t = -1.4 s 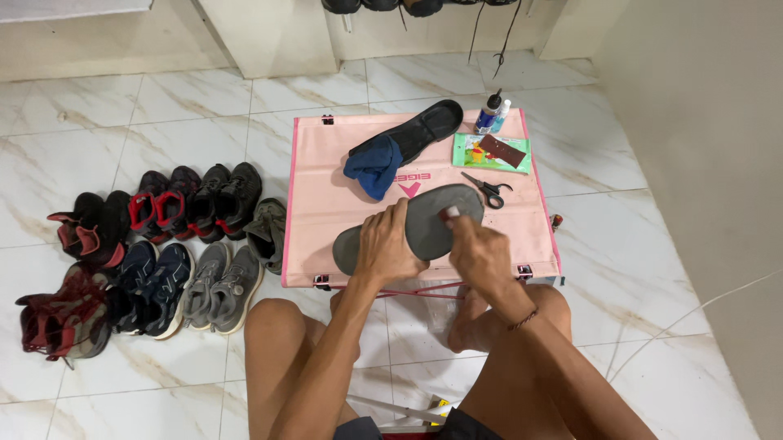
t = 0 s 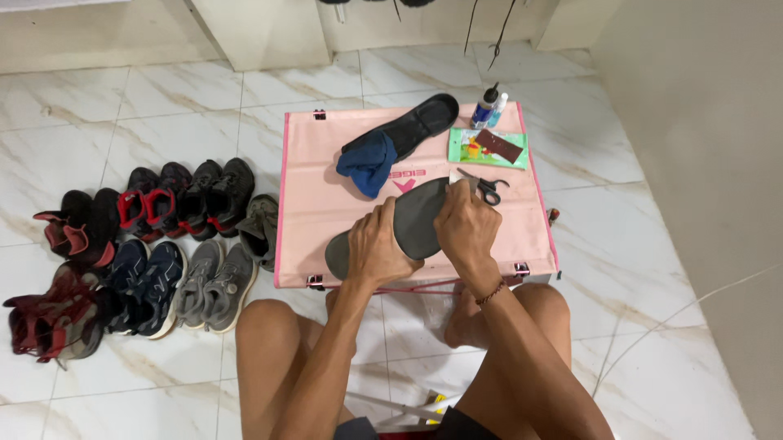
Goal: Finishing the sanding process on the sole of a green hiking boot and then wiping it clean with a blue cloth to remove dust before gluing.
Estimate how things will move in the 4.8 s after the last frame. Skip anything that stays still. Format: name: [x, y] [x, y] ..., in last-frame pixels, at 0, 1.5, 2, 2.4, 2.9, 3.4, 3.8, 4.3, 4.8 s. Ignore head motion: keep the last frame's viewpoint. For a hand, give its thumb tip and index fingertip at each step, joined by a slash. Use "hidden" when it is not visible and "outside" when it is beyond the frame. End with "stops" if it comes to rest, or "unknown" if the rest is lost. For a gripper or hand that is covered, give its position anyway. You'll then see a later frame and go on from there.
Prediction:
green hiking boot: [398, 229] [399, 225] [396, 232] [418, 209] [399, 192] [386, 198] [391, 200] [397, 205] [393, 216]
brown sandpaper piece with white backing: [460, 180] [428, 200] [540, 212] [542, 221] [543, 188] [463, 142] [462, 150] [483, 131] [476, 149]
left hand: [425, 261]/[396, 202] [412, 253]/[402, 194] [414, 258]/[395, 197] [437, 228]/[409, 175] [422, 211]/[393, 155] [405, 214]/[390, 148] [414, 217]/[398, 154] [422, 219]/[395, 164] [422, 231]/[392, 179]
right hand: [454, 187]/[454, 198] [427, 216]/[427, 220] [549, 197]/[542, 200] [556, 199]/[546, 209] [552, 165]/[552, 192] [465, 159]/[463, 168] [455, 165]/[456, 178] [476, 133]/[478, 145] [469, 152]/[480, 158]

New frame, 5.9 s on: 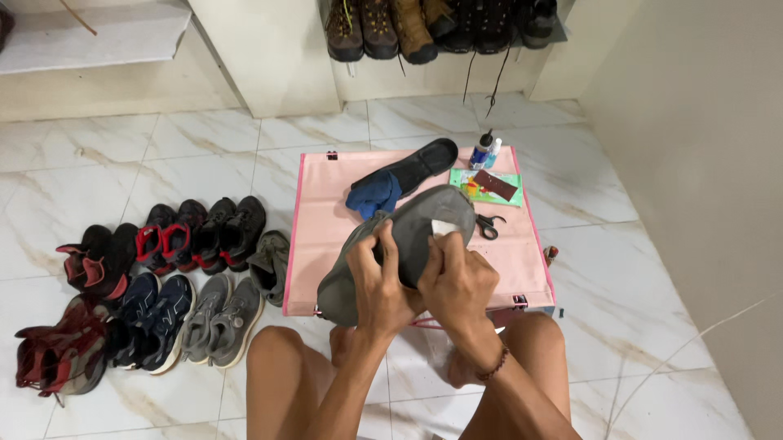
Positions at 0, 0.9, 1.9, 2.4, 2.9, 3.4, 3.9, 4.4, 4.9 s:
green hiking boot: [395, 254] [396, 260] [419, 254] [430, 253] [435, 260] [426, 243] [420, 234] [417, 237] [398, 239]
brown sandpaper piece with white backing: [443, 229] [447, 222] [547, 245] [556, 260] [597, 303] [551, 276] [471, 208] [464, 199] [443, 227]
left hand: [422, 268]/[391, 222] [418, 273]/[394, 228] [445, 276]/[383, 236] [453, 296]/[375, 235] [471, 323]/[368, 234] [432, 289]/[382, 213] [428, 272]/[391, 206] [442, 264]/[393, 217] [420, 261]/[382, 209]
right hand: [435, 239]/[439, 254] [443, 228]/[450, 242] [556, 223]/[556, 246] [565, 235]/[567, 264] [618, 285]/[621, 298] [564, 251]/[571, 280] [463, 217]/[462, 233] [456, 206]/[454, 219] [437, 236]/[437, 243]

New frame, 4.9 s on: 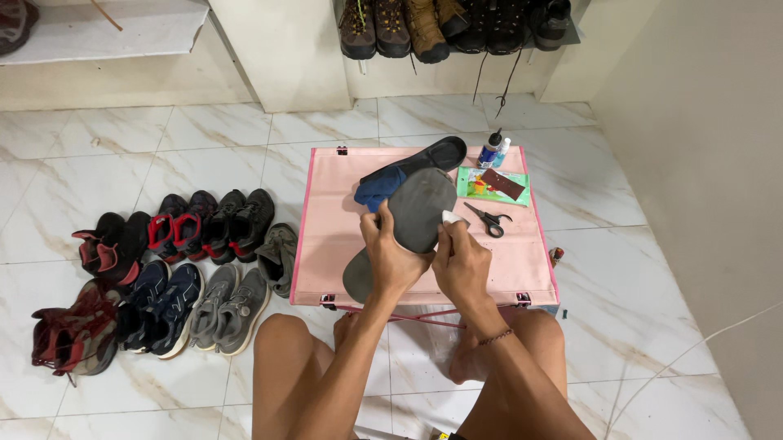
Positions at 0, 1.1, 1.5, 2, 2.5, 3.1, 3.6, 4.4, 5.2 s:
green hiking boot: [406, 230] [403, 242] [389, 246] [393, 244] [381, 243] [375, 245] [375, 245] [371, 234] [363, 235]
brown sandpaper piece with white backing: [450, 219] [456, 199] [431, 198] [448, 193] [467, 215] [491, 242] stops
blue cloth: [378, 186] [378, 186] [378, 186] [378, 186] [378, 186] [388, 186] [422, 220] [498, 168] [394, 248]
left hand: [427, 251]/[391, 199] [425, 265]/[396, 209] [415, 260]/[392, 207] [419, 260]/[399, 206] [395, 269]/[386, 210] [386, 272]/[374, 210] [394, 270]/[384, 211] [388, 258]/[366, 203] [386, 255]/[356, 198]
right hand: [444, 227]/[444, 234] [457, 209]/[458, 219] [438, 209]/[441, 220] [448, 202]/[454, 213] [467, 222]/[469, 219] [409, 191]/[410, 175] [406, 231]/[411, 205] [525, 128]/[512, 118] [419, 195]/[421, 175]

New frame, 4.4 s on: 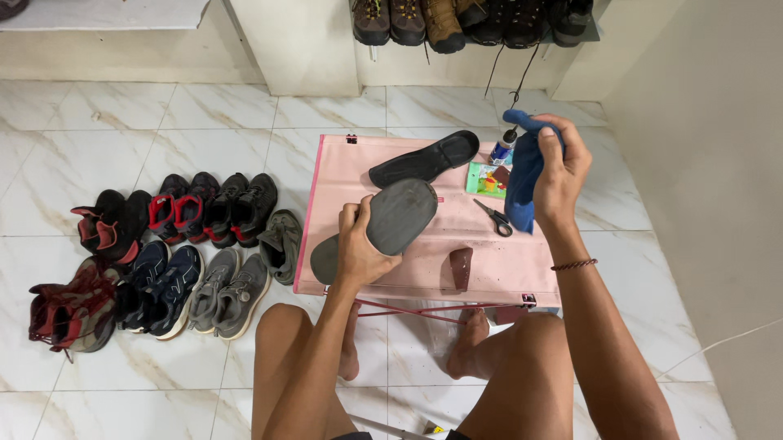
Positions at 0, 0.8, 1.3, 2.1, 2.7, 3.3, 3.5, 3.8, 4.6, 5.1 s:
green hiking boot: [377, 230] [369, 230] [372, 229] [381, 221] [396, 192] [419, 163] [428, 161] [443, 161] [454, 180] [455, 195]
blue cloth: [525, 171] [412, 248] [462, 200] [437, 178] [454, 225] [458, 262] [456, 262] [460, 270] [472, 288] [466, 310]
left hand: [393, 255]/[374, 198] [392, 251]/[364, 191] [391, 252]/[363, 196] [384, 249]/[392, 189] [378, 227]/[402, 167] [425, 184]/[380, 154] [429, 189]/[387, 149] [443, 191]/[405, 136] [431, 160]/[408, 103] [445, 160]/[411, 80]
right hand: [545, 129]/[532, 119] [430, 193]/[433, 172] [514, 158]/[508, 149] [444, 167]/[439, 167] [442, 214]/[464, 190] [427, 278]/[464, 248] [418, 279]/[457, 249] [426, 279]/[466, 258] [446, 290]/[481, 279] [469, 312]/[492, 280]

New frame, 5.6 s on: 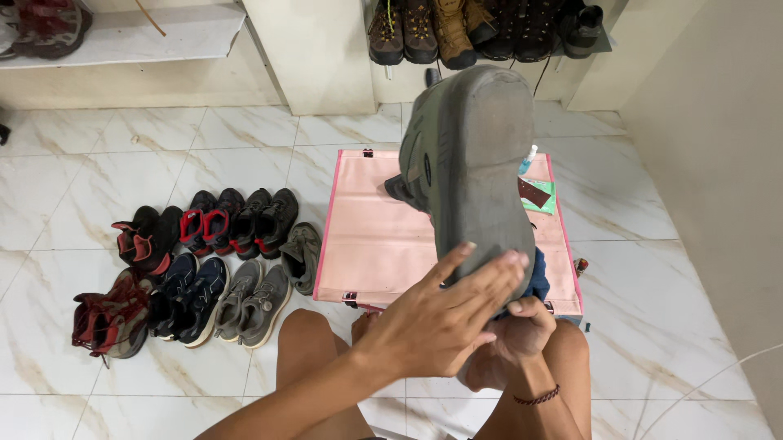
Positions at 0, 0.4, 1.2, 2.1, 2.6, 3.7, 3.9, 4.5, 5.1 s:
green hiking boot: [471, 177] [470, 162] [467, 190] [442, 236] [425, 230] [413, 253] stops
blue cloth: [536, 279] [540, 273] [444, 317] [477, 306] [488, 243] [438, 258] [470, 231] [475, 228] [462, 205]
left hand: [499, 333]/[523, 269] [516, 298]/[529, 222] [457, 172]/[444, 75] [434, 226]/[436, 181] [433, 245]/[426, 178] [398, 281]/[386, 220] [403, 277]/[391, 212] [400, 283]/[391, 212] [404, 283]/[394, 231]
right hand: [516, 307]/[508, 259] [518, 302]/[510, 241] [519, 303]/[500, 252] [512, 254]/[495, 253] [501, 202]/[493, 199] [450, 260]/[429, 249] [469, 225]/[463, 211] [490, 223]/[483, 216] [473, 216]/[464, 210]

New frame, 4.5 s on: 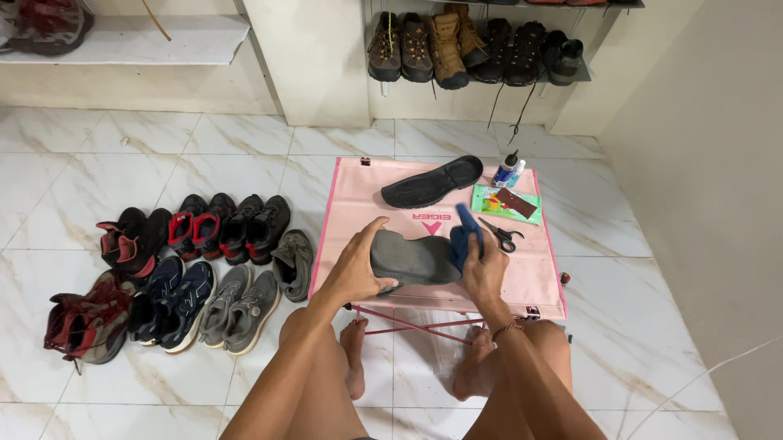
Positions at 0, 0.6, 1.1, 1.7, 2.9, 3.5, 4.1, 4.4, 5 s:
green hiking boot: [414, 259] [413, 259] [390, 246] [394, 240] [397, 246] [434, 210] [438, 222] [422, 245] [414, 242]
blue cloth: [465, 238] [454, 216] [497, 214] [461, 238] [488, 190] [494, 223] [475, 233] [467, 238] [459, 240]
left hand: [393, 289]/[387, 220] [397, 289]/[388, 239] [384, 269]/[354, 232] [359, 242]/[359, 242] [382, 262]/[409, 264] [403, 231]/[429, 242] [397, 237]/[411, 235] [386, 255]/[404, 260] [393, 267]/[384, 279]
right hand: [479, 234]/[472, 227] [464, 226]/[455, 221] [533, 212]/[527, 204] [476, 212]/[480, 213] [474, 218]/[465, 219] [462, 212]/[460, 211] [456, 231]/[453, 222] [442, 259]/[437, 262] [445, 254]/[442, 262]

